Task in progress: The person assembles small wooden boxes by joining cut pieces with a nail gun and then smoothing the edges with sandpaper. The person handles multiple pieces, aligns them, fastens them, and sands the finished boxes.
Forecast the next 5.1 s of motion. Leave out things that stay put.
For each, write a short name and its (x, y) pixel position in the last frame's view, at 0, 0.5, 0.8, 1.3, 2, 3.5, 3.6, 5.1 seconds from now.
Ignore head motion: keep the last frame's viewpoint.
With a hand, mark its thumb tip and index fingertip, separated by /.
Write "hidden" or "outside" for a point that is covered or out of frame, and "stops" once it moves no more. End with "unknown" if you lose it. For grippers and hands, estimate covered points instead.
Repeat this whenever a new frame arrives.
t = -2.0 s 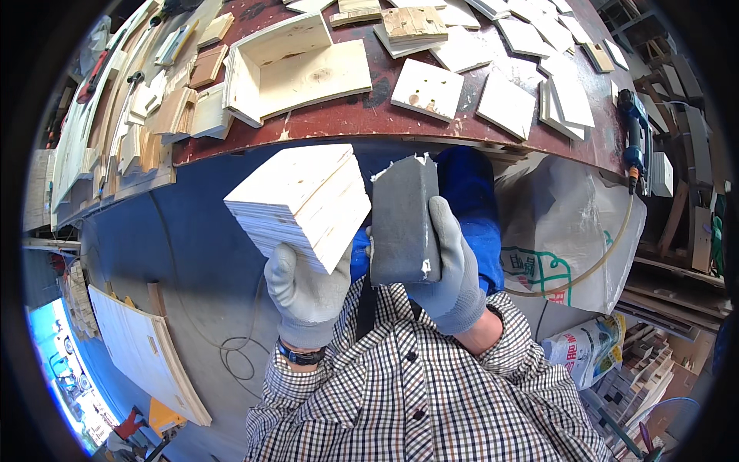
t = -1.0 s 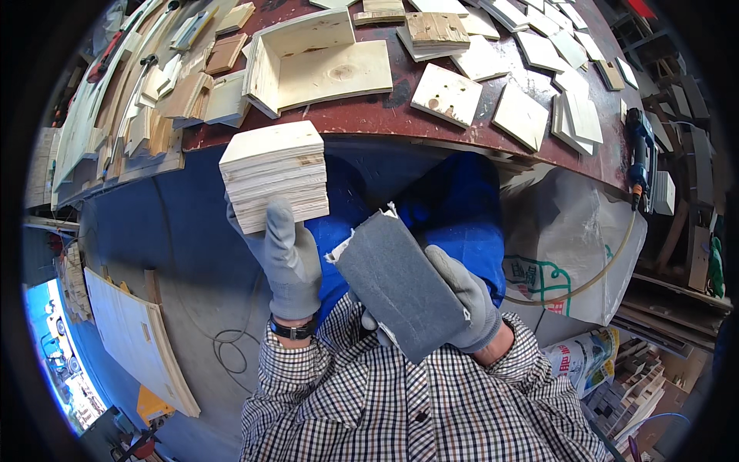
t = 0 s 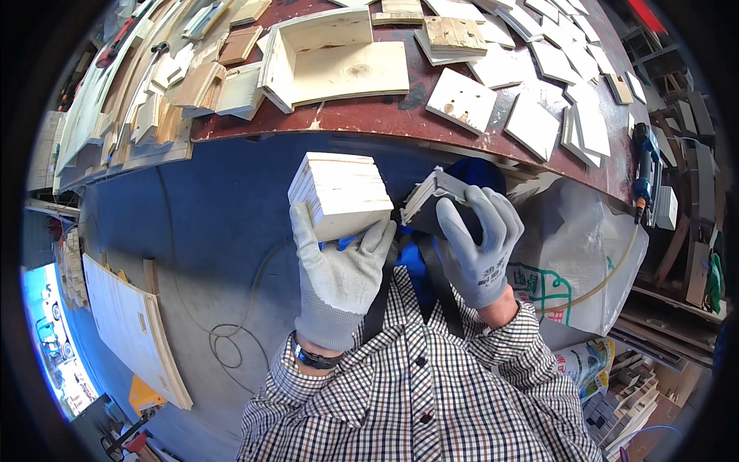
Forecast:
layered plywood block: (341, 194) (349, 192) (353, 174) (353, 179) (348, 179) (385, 219) (393, 220) (336, 193)
gray sandpaper-wrapped sanding block: (439, 208) (442, 211) (378, 213) (387, 222) (382, 224) (452, 231) (450, 237) (429, 245)
left hand: (290, 210)/(344, 202) (302, 205)/(354, 198) (304, 208)/(363, 189) (307, 207)/(367, 195) (308, 210)/(363, 193) (400, 269)/(315, 178) (408, 272)/(324, 181) (334, 215)/(321, 177)
right hand: (438, 229)/(435, 208) (437, 235)/(430, 217) (395, 235)/(363, 233) (403, 244)/(380, 238) (399, 245)/(376, 234) (445, 260)/(448, 215) (441, 260)/(444, 216) (418, 296)/(436, 232)

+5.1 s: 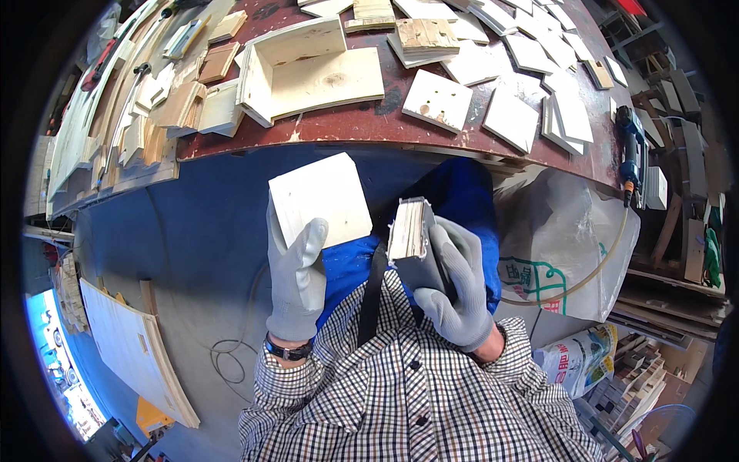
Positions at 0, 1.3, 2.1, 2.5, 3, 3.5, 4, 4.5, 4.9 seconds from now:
layered plywood block: (321, 201) (358, 237) (361, 241) (349, 237) (316, 222) (335, 247) (298, 217) (344, 236) (318, 249)
gray sandpaper-wrapped sanding block: (416, 246) (459, 209) (452, 203) (423, 195) (377, 281) (401, 176) (410, 253) (398, 216) (364, 296)
left hand: (319, 223)/(305, 187) (369, 259)/(316, 203) (371, 268)/(321, 205) (360, 263)/(305, 204) (297, 239)/(317, 215) (289, 263)/(319, 220) (264, 238)/(309, 204) (306, 264)/(335, 229) (264, 255)/(312, 219)
right hand: (409, 297)/(422, 232) (447, 243)/(459, 195) (441, 230)/(450, 185) (417, 230)/(424, 181) (387, 325)/(380, 263) (398, 201)/(411, 144) (420, 280)/(411, 215) (401, 246)/(401, 177) (382, 338)/(363, 286)

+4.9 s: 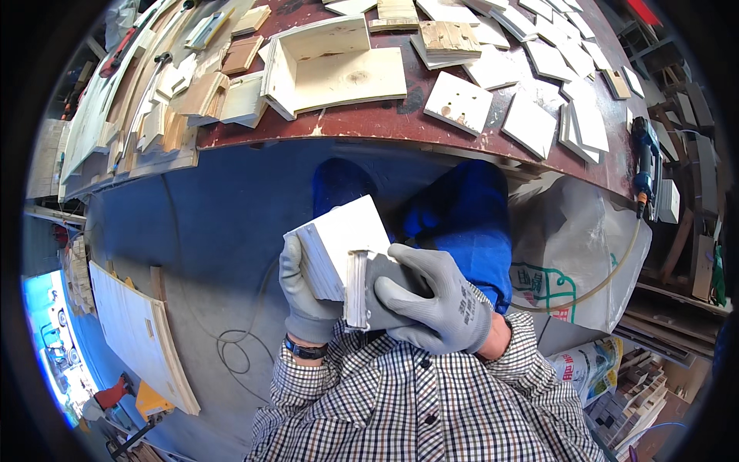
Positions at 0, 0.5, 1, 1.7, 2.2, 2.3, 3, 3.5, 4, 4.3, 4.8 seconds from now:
layered plywood block: (335, 243) (332, 267) (312, 252) (325, 249) (333, 253) (334, 252) (342, 251) (344, 250) (336, 234) (310, 222) (351, 197)
gray sandpaper-wrapped sanding block: (379, 291) (395, 231) (383, 210) (388, 277) (426, 218) (428, 215) (399, 203) (391, 196) (398, 210) (424, 241) (345, 253)
left hand: (281, 246)/(330, 213) (307, 245)/(344, 213) (348, 263)/(334, 209) (283, 239)/(333, 199) (281, 269)/(324, 210) (280, 271)/(324, 211) (292, 272)/(335, 201) (300, 264)/(332, 216) (278, 241)/(329, 201) (269, 233)/(311, 198) (325, 238)/(359, 208)
right hand: (394, 334)/(378, 281) (396, 297)/(404, 217) (389, 282)/(405, 181) (386, 333)/(390, 266) (421, 246)/(436, 192) (424, 243)/(443, 184) (401, 239)/(415, 169) (399, 234)/(409, 164) (407, 230)/(412, 170) (436, 261)/(431, 200) (365, 290)/(369, 228)

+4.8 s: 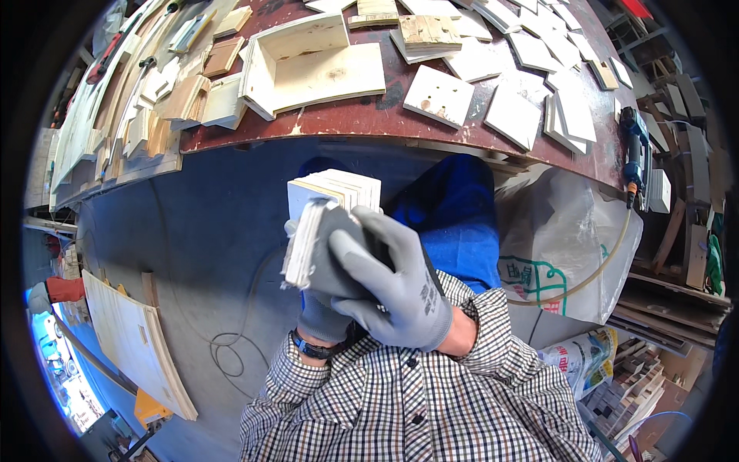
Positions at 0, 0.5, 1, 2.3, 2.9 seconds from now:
layered plywood block: (335, 194) (320, 202) (342, 198) (379, 212) (375, 220)
gray sandpaper-wrapped sanding block: (327, 251) (369, 248) (411, 249) (430, 254) (458, 231)
left hand: (310, 236)/(343, 205) (272, 220)/(338, 183) (330, 228)/(325, 189) (386, 244)/(361, 193) (386, 251)/(352, 186)
right hand: (349, 287)/(349, 225) (380, 274)/(404, 201) (433, 246)/(431, 199) (427, 293)/(448, 229) (444, 269)/(469, 212)

